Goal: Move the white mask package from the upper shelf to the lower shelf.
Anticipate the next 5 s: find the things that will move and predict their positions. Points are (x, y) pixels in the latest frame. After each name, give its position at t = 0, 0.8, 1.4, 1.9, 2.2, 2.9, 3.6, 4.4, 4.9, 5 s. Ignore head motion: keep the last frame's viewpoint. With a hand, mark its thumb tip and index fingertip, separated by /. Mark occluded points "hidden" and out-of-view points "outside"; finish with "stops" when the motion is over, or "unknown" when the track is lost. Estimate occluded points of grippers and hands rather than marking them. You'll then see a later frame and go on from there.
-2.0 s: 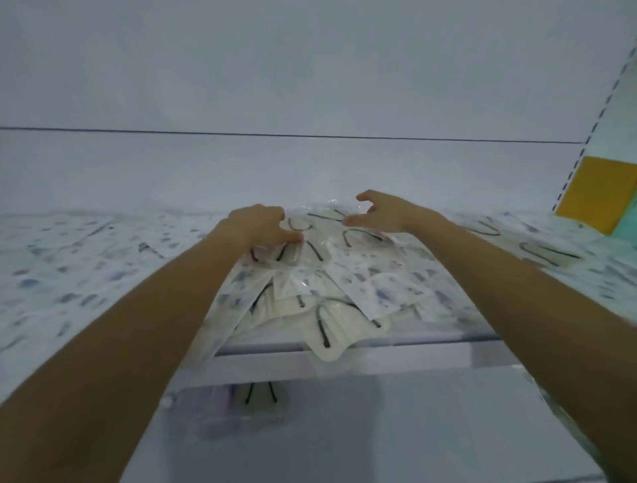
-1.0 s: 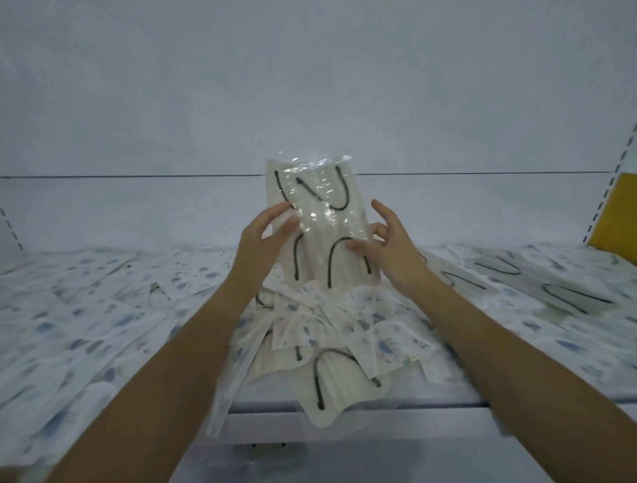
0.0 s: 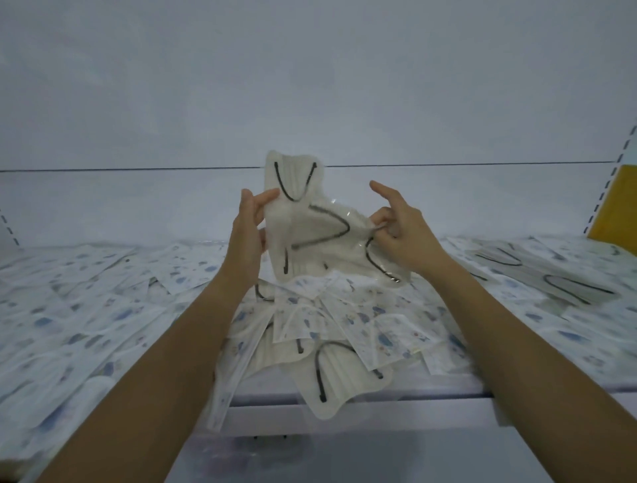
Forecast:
stack of white mask packages with black ear loops: (309, 224) (333, 214) (310, 209) (315, 198) (329, 173) (371, 210) (388, 209) (433, 223) (436, 194) (415, 194)
left hand: (245, 188)/(281, 190) (308, 216)/(304, 194) (286, 216)/(289, 190) (295, 218)/(300, 178) (307, 193)/(318, 155) (356, 216)/(348, 184) (371, 211)/(376, 181) (421, 224)/(420, 197) (422, 196)/(413, 169) (401, 198)/(374, 150)
right hand: (380, 228)/(371, 184) (360, 216)/(392, 183) (404, 175)/(417, 156) (439, 243)/(446, 209) (440, 207)/(445, 156) (418, 213)/(474, 166) (504, 238)/(494, 231) (533, 201)/(530, 186) (518, 170)/(516, 151) (527, 200)/(517, 190)

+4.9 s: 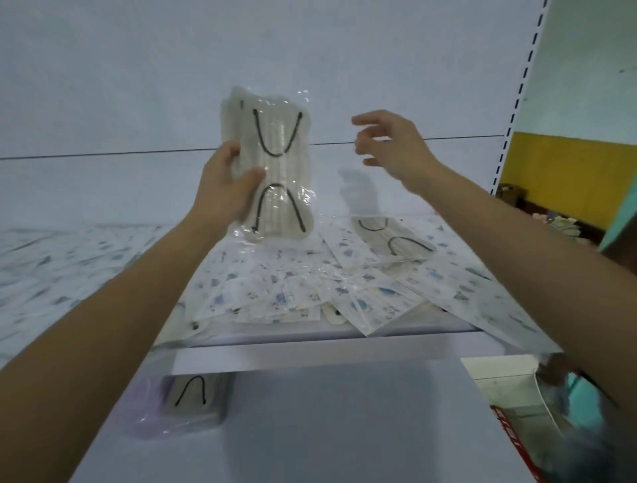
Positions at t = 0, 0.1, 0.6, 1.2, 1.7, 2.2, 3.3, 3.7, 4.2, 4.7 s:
stack of white mask packages with black ear loops: (271, 166) (256, 167) (293, 185) (259, 172) (99, 178) (53, 211) (143, 187) (249, 219) (370, 156) (377, 188)
left hand: (262, 169)/(254, 144) (246, 171)/(219, 127) (282, 183)/(282, 158) (251, 175)/(243, 155) (78, 193)/(75, 154) (27, 217)/(27, 179) (123, 189)/(123, 153) (232, 204)/(239, 174) (331, 182)/(327, 117) (364, 166)/(344, 130)
right hand: (356, 142)/(351, 124) (379, 171)/(374, 162) (415, 221)/(406, 205) (292, 186)/(282, 174) (287, 195)/(285, 185) (225, 225)/(230, 219) (246, 182)/(238, 162) (287, 199)/(258, 178) (424, 149)/(481, 90) (419, 159)/(449, 108)

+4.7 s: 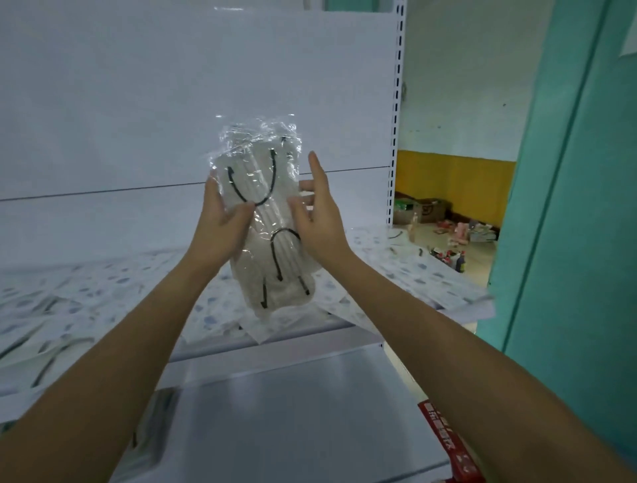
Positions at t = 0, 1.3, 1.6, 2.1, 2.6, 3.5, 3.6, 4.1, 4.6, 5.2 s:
stack of white mask packages with black ear loops: (265, 219) (287, 228) (286, 222) (272, 219) outside outside (87, 470) (123, 408) (122, 411) (96, 437)
left hand: (251, 202)/(235, 174) (265, 242)/(243, 195) (259, 245)/(268, 204) (238, 259)/(245, 201) outside outside outside (96, 458)/(102, 442) (97, 470)/(98, 466) outside
right hand: (293, 195)/(312, 156) (306, 235)/(317, 193) (311, 237)/(301, 197) (303, 245)/(294, 197) outside/(41, 476) outside outside/(120, 461) (136, 421)/(145, 399) (135, 417)/(143, 401) (67, 477)/(84, 451)

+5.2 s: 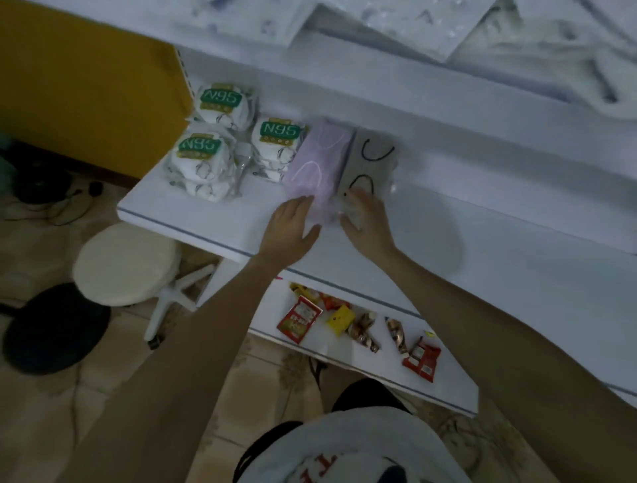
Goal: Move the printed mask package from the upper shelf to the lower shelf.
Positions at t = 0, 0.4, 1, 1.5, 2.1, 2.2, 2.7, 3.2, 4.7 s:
left hand: (317, 230)/(307, 212) (141, 333)/(143, 295) outside outside outside outside outside outside outside
right hand: (341, 214)/(345, 197) (185, 322)/(177, 277) outside outside outside outside outside outside outside

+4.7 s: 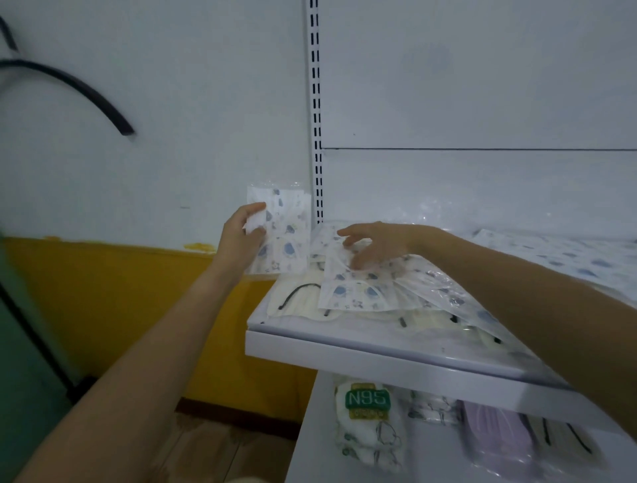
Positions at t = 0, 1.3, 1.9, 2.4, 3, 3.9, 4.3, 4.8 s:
stack of blue-patterned printed mask packages: (278, 229) (334, 202) (379, 197) (376, 188) (321, 196) (274, 206) (258, 213) (299, 191)
left hand: (258, 226)/(262, 201) (326, 196)/(315, 179) (366, 191)/(350, 160) (360, 169)/(347, 157) (309, 190)/(297, 160) (266, 201)/(247, 173) (252, 210)/(244, 185) (294, 188)/(287, 162)
right hand: (347, 265)/(336, 231) (370, 175)/(378, 146) (431, 250)/(447, 221) (445, 187)/(435, 154) (383, 244)/(405, 222) (346, 217)/(363, 202) (369, 228)/(374, 206) (393, 180)/(402, 148)

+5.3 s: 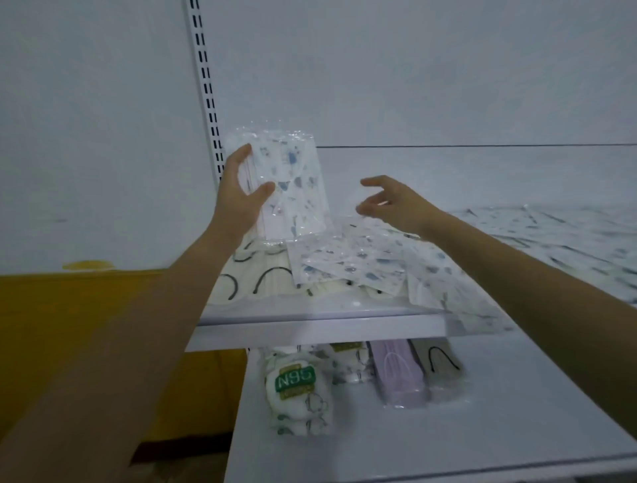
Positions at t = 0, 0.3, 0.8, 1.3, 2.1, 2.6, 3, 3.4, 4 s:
stack of blue-patterned printed mask packages: (286, 186) (280, 199) (255, 208) (344, 209) (341, 210) (397, 206) (375, 215) (357, 216) (425, 284)
left hand: (268, 185)/(250, 150) (266, 196)/(250, 162) (245, 194)/(227, 172) (340, 213)/(304, 169) (334, 209)/(322, 174) (399, 203)/(368, 160) (360, 229)/(346, 187) (344, 234)/(326, 195) (397, 306)/(403, 254)
right hand: (353, 206)/(358, 182) (372, 263)/(364, 231) (366, 191)/(364, 157) (436, 230)/(430, 210) (464, 220)/(455, 203) (421, 202)/(436, 161) (407, 221)/(401, 182) (384, 227)/(383, 198) (460, 294)/(441, 254)

